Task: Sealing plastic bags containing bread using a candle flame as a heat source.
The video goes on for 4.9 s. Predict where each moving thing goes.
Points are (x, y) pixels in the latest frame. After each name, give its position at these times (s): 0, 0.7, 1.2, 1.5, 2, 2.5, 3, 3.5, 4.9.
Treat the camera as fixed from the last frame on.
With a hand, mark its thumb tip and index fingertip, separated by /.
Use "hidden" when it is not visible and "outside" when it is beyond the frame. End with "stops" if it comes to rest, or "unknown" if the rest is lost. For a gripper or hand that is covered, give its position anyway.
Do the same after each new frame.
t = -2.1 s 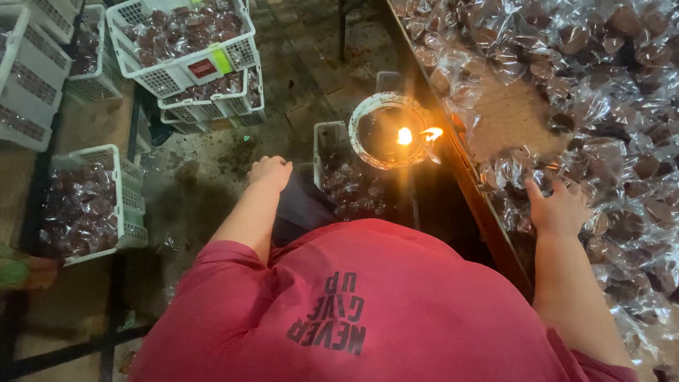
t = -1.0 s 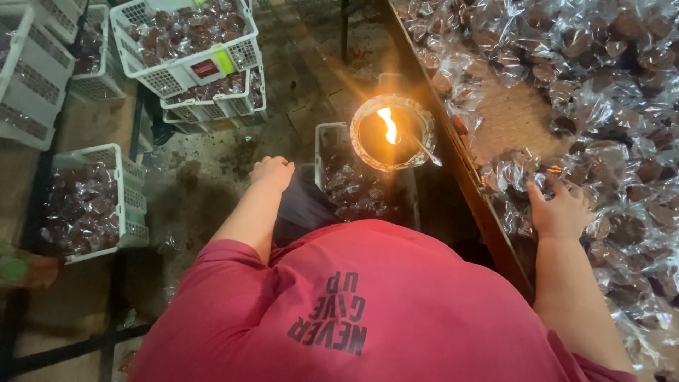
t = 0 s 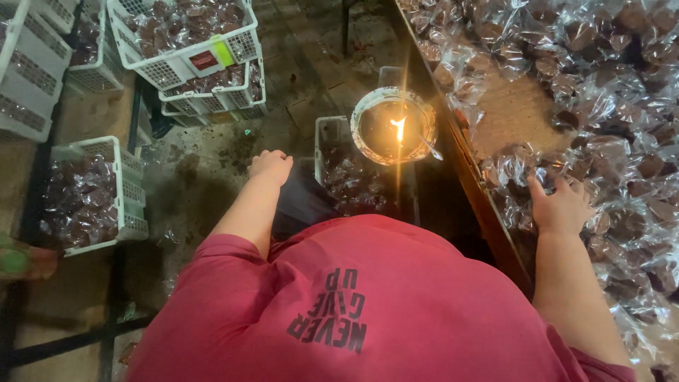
bread in clear plastic bag: hidden hidden hidden hidden hidden (560, 165) (560, 165) (562, 170) (418, 191)
left hand: (287, 156)/(285, 160) (287, 156)/(286, 160) (287, 156)/(286, 161) (287, 157)/(286, 162) (289, 159)/(288, 160) (294, 157)/(293, 160) (280, 161)/(277, 161) (281, 161)/(280, 162) (422, 213)/(417, 186)
right hand: (532, 178)/(554, 180) (532, 178)/(554, 181) (533, 177)/(553, 179) (533, 177)/(554, 181) (580, 175)/(596, 168) (526, 188)/(532, 165) (525, 196)/(553, 162) (581, 180)/(582, 163) (429, 185)/(435, 172)

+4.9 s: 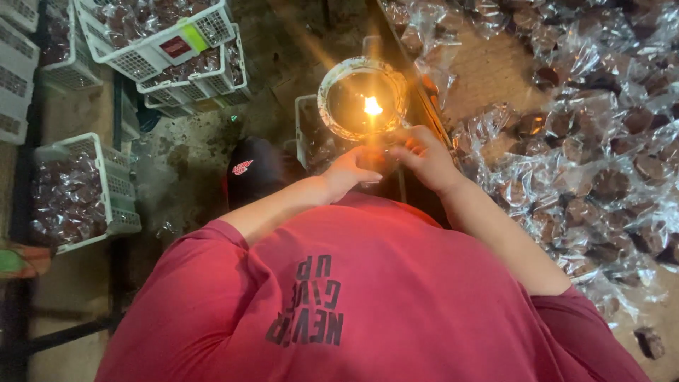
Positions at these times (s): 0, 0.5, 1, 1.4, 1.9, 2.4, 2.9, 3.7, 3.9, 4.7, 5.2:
bread in clear plastic bag: (376, 157) (378, 161) (379, 167) (378, 166) (382, 168) (375, 169) (377, 175) (384, 174) (371, 166) hidden hidden
left hand: (383, 180)/(378, 152) (381, 172)/(375, 157) (377, 167)/(381, 152) (382, 173)/(383, 158) (381, 169)/(384, 155) (376, 179)/(376, 148) (377, 179)/(379, 152) (380, 159)/(381, 157) (367, 145)/(369, 142) (336, 175)/(336, 177) (352, 162)/(347, 165)
right hand: (384, 149)/(391, 135) (389, 153)/(399, 151) (389, 152)/(386, 145) (384, 151)/(389, 155) (388, 148)/(384, 142) (382, 163)/(390, 160) (381, 162)/(383, 171) (381, 153)/(385, 151) (377, 164)/(384, 161) (464, 104)/(463, 109) (464, 104)/(470, 113)

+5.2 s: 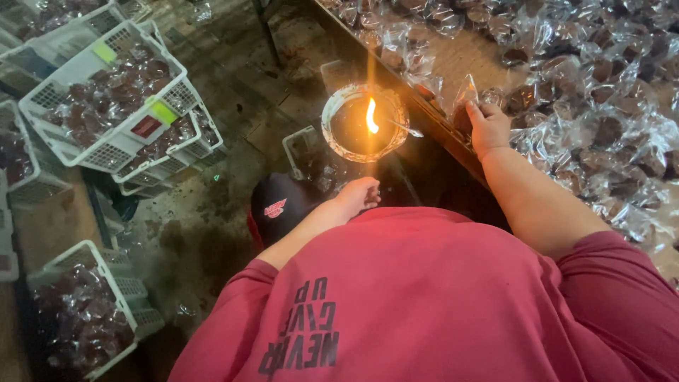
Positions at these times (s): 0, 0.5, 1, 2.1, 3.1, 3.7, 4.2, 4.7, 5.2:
bread in clear plastic bag: (464, 110) (461, 110) (462, 111) (380, 159) hidden hidden hidden hidden hidden
bread in clear plastic bag: hidden hidden hidden hidden (473, 125) (389, 171) (383, 179) (378, 182) (380, 161)
left hand: (378, 184)/(374, 189) (389, 182)/(376, 197) (381, 192)/(381, 190) (380, 179)/(374, 168) (383, 193)/(384, 184) (377, 181)/(370, 167) (380, 177)/(374, 171) (355, 160)/(354, 161) (378, 180)/(371, 166)
right hand: (466, 102)/(471, 109) (462, 104)/(466, 111) (467, 103)/(467, 108) (372, 146)/(376, 156) (459, 129)/(463, 120) (406, 147)/(412, 133) (382, 165)/(388, 173) (374, 176)/(379, 180) (380, 148)/(383, 158)

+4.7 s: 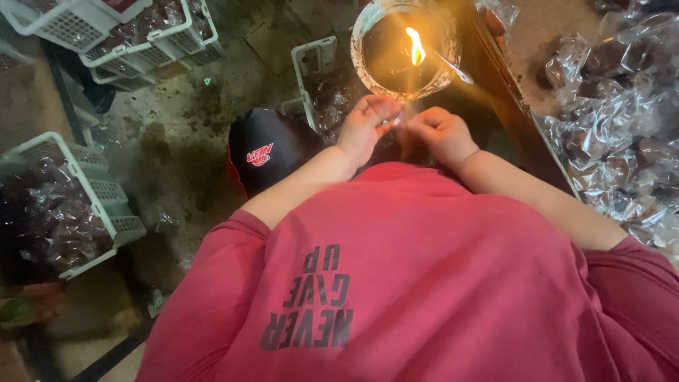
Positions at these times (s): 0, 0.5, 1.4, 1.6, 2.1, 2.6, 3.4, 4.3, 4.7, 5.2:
bread in clear plastic bag: (410, 133) (417, 106) hidden hidden hidden hidden hidden hidden hidden hidden
clear plastic bread bag: hidden hidden (578, 62) (602, 60) (591, 64) (647, 69) (412, 135) (386, 131) (389, 129) (391, 134)
round brown bread piece: hidden hidden hidden hidden (576, 55) (576, 55) (575, 54) (577, 55) (413, 145) (408, 146)
left hand: (389, 101)/(387, 101) (409, 129)/(403, 110) (401, 139)/(398, 128) (403, 139)/(401, 130) (406, 134)/(407, 127) (407, 133)/(408, 128) (404, 134)/(402, 137) (392, 138)/(389, 131) (395, 139)/(394, 120) (390, 140)/(394, 124)
right hand: (407, 125)/(411, 130) (422, 91)/(420, 103) (578, 68)/(578, 77) (634, 57)/(623, 63) (625, 56)/(614, 60) outside/(678, 69) (574, 54)/(575, 46) (546, 67)/(588, 36) (407, 147)/(411, 118) (403, 158)/(406, 139)

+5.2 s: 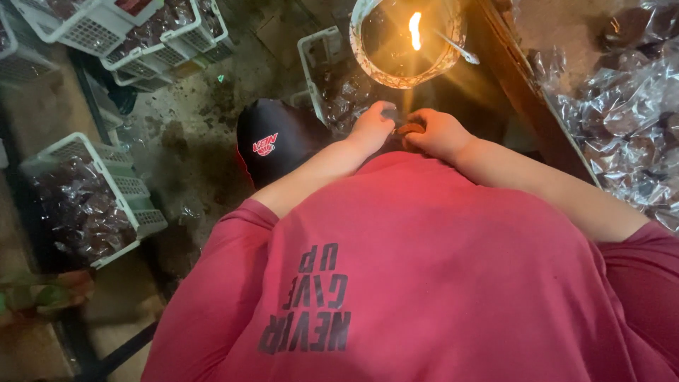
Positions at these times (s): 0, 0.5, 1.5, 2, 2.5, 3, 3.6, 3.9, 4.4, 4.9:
clear plastic bread bag: (393, 119) (405, 120) (406, 127) (404, 123) (411, 120) (419, 114) (415, 113) (414, 117) (415, 122) (405, 101)
round brown bread piece: (408, 131) (413, 128) (413, 128) (415, 125) (418, 123) (420, 121) (415, 119) (416, 124) (414, 132) (405, 108)
left hand: (393, 125)/(397, 109) (402, 136)/(411, 104) (405, 132)/(403, 137) (401, 127)/(403, 133) (408, 122)/(404, 132) (408, 122)/(409, 106) (413, 125)/(410, 98) (418, 129)/(418, 100) (408, 111)/(412, 109) (390, 91)/(388, 88)
right hand: (403, 143)/(408, 123) (400, 141)/(410, 128) (407, 135)/(417, 129) (410, 127)/(413, 127) (409, 128)/(420, 116) (444, 102)/(443, 97) (435, 97)/(428, 99) (423, 109)/(420, 101) (424, 102)/(423, 110) (422, 89)/(427, 92)

